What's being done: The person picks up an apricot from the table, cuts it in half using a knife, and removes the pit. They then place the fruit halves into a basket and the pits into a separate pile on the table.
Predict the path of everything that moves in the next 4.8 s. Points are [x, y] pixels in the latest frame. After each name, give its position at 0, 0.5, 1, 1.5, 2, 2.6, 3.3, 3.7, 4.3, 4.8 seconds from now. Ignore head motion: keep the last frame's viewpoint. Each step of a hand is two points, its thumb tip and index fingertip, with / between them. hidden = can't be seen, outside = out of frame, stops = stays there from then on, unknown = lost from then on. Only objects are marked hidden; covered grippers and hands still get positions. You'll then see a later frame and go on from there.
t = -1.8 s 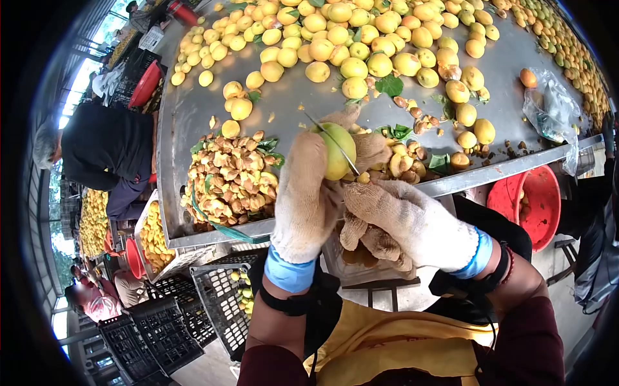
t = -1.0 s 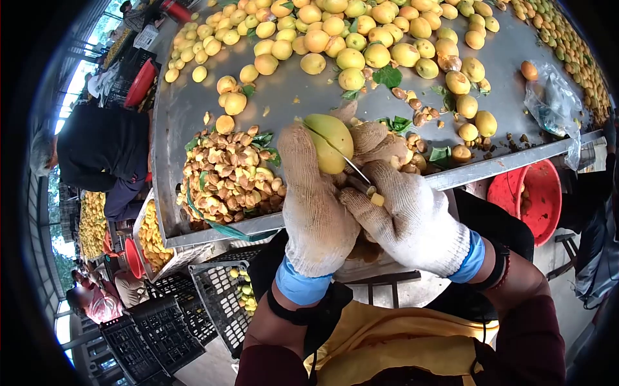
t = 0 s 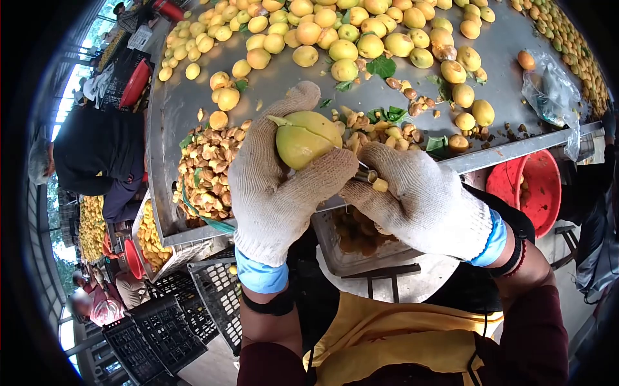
curved knife with red handle: [356, 164] [351, 155] [352, 145] [350, 138] [340, 152] [336, 136] [345, 145] [347, 131] [344, 142] [339, 146]
green-yellow apricot: [308, 140] [314, 128] [320, 125] [320, 125] [303, 124] [309, 124] [312, 125] [319, 118] [322, 125] [315, 125]
left hand: [326, 149]/[303, 97] [296, 121]/[337, 100] [286, 111]/[334, 98] [288, 117]/[316, 98] [266, 112]/[328, 104] [277, 110]/[321, 100] [261, 112]/[317, 96] [282, 112]/[315, 89] [290, 119]/[324, 97] [297, 119]/[325, 98]
right hand: [352, 195]/[354, 158] [344, 177]/[351, 141] [344, 166]/[354, 118] [343, 163]/[349, 126] [341, 173]/[351, 148] [333, 157]/[345, 131] [340, 166]/[350, 143] [338, 156]/[345, 126] [341, 164]/[349, 135] [336, 174]/[341, 159]

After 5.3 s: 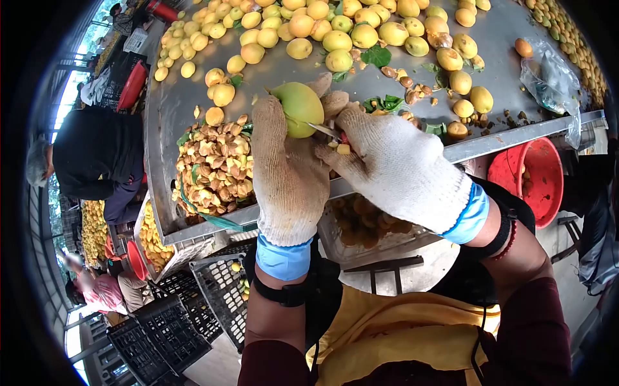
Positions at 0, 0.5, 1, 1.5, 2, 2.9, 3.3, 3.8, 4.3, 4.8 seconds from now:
curved knife with red handle: [329, 132] [340, 142] [418, 77] [376, 107] [377, 99] [339, 87] [349, 88] [349, 81] [344, 84] [337, 62]
green-yellow apricot: [297, 110] [305, 121] [281, 115] [370, 145] [356, 165] [347, 127] [336, 120] [341, 140] [341, 139] [339, 120]
left hand: [254, 102]/[319, 81] [317, 142]/[319, 98] [264, 110]/[294, 91] [402, 160]/[364, 107] [400, 182]/[353, 112] [320, 99]/[346, 103] [306, 96]/[339, 94] [309, 107]/[337, 101] [309, 106]/[337, 101] [362, 139]/[320, 68]
right hand: [327, 153]/[342, 134] [329, 168]/[348, 164] [378, 123]/[392, 146] [368, 126]/[346, 126] [368, 186]/[348, 128] [328, 151]/[351, 119] [325, 141]/[316, 105] [332, 120]/[319, 110] [334, 114]/[318, 119] [344, 123]/[320, 107]

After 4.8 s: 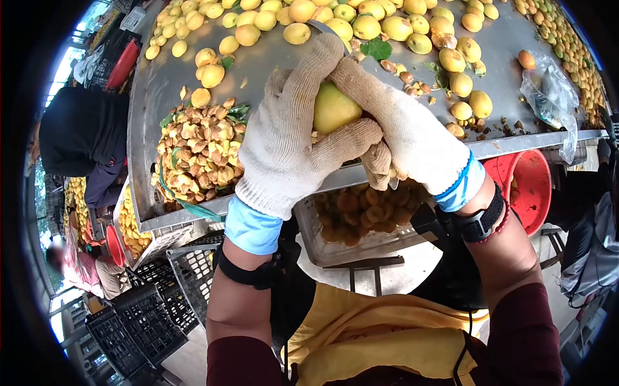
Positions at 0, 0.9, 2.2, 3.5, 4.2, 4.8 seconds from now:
curved knife with red handle: [340, 44] [372, 62] [387, 41] [379, 136] [361, 151] [373, 152]
green-yellow apricot: [336, 107] [331, 133] hidden [264, 47] stops
yellow apricot: hidden hidden hidden [327, 107] [314, 120] [327, 131]
left hand: [358, 131]/[321, 50] [368, 143]/[323, 73] [287, 124]/[271, 117] [341, 153]/[315, 55] [335, 170]/[290, 59] [333, 161]/[311, 79]
right hand: [341, 110]/[316, 91] [338, 134]/[317, 96] [386, 64]/[371, 78] [391, 174]/[383, 201] [375, 193]/[356, 220] [370, 189]/[359, 210]

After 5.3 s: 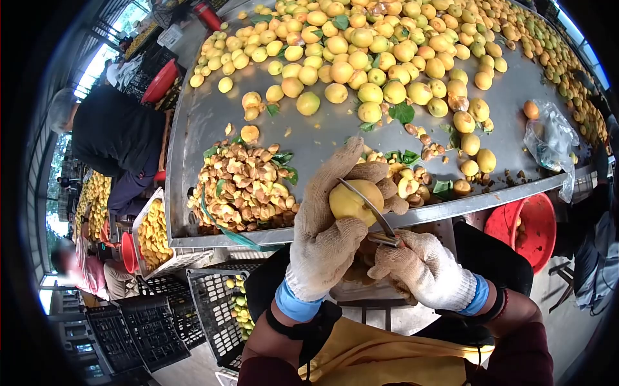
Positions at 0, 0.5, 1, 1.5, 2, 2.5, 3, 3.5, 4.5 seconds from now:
curved knife with red handle: [385, 226] [372, 207] [365, 201] [360, 190] [362, 196] [372, 184] [371, 185] [370, 186] [361, 195]
yellow apricot: [356, 203] [349, 185] [333, 174] [323, 163] [328, 167] [336, 164] [333, 165] [345, 160] [341, 171]
left hand: [366, 221]/[351, 144] [361, 200]/[349, 137] [332, 182]/[339, 147] [304, 151]/[334, 126] [312, 161]/[339, 139] [317, 156]/[340, 134] [322, 154]/[345, 146] [324, 160]/[342, 145] [310, 151]/[346, 152]
right hand: [385, 260]/[377, 269] [369, 239]/[367, 251] [368, 232]/[369, 248] [361, 221]/[360, 245] [363, 220]/[358, 234] [377, 209]/[369, 211] [385, 197]/[374, 195] [371, 212]/[365, 210] [366, 219]/[379, 217]

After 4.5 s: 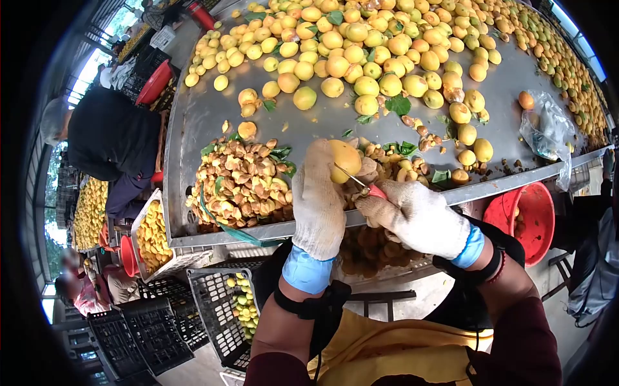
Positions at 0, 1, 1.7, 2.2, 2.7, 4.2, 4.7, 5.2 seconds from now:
curved knife with red handle: [362, 184] [428, 123] [488, 101] [518, 93] [491, 90] [419, 159] [436, 113] [411, 123]
yellow apricot: [341, 161] [379, 175] [380, 184] [399, 184] [389, 186] [391, 171] [376, 155] [390, 197]
left hand: [310, 142]/[346, 143] [346, 169]/[376, 159] [367, 175]/[378, 166] [389, 174]/[399, 166] [389, 173]/[392, 162] [397, 174]/[378, 144] [370, 143]/[376, 142] [391, 187]/[390, 180]
right hand: [368, 208]/[380, 206] [406, 174]/[384, 141] [468, 114]/[437, 106] [488, 88]/[447, 66] [466, 93]/[414, 82] [449, 90]/[434, 106] [412, 125]/[412, 119] [416, 144]/[417, 136]

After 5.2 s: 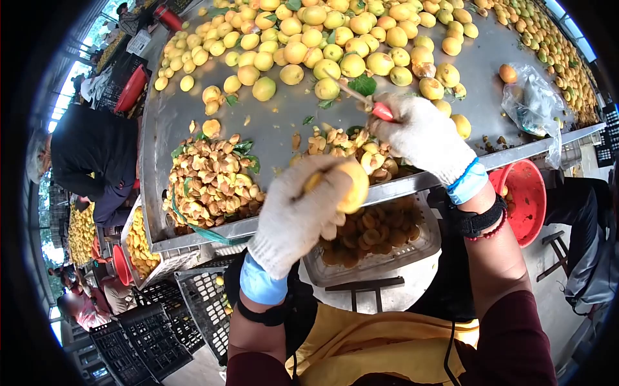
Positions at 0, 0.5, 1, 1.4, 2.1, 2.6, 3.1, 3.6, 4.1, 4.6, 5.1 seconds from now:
curved knife with red handle: [367, 102] [464, 69] [466, 73] [426, 85] [359, 144] [333, 144] [320, 131] [340, 135] [367, 119] [327, 163] [322, 164]
yellow apricot: [291, 74] [291, 74] [291, 74] [301, 75] [334, 150] [300, 141] [298, 144] [317, 148] [282, 142] [288, 137] [289, 139]
left hand: [341, 175]/[345, 167] [362, 235]/[361, 205] [285, 64]/[279, 69] [314, 65]/[316, 73] [315, 139]/[338, 119] [305, 144]/[288, 121] [293, 146]/[299, 131] [300, 131]/[326, 130] [236, 132]/[291, 99] [243, 135]/[287, 96] [261, 138]/[283, 102]
right hand: [374, 124]/[377, 115] [443, 87]/[430, 86] [443, 86]/[428, 86] [422, 99]/[408, 113] [362, 168]/[347, 169] [326, 173]/[331, 172] [325, 151]/[319, 168] [341, 162]/[348, 160] [367, 179]/[345, 158] [325, 186]/[310, 202] [317, 191]/[330, 204]

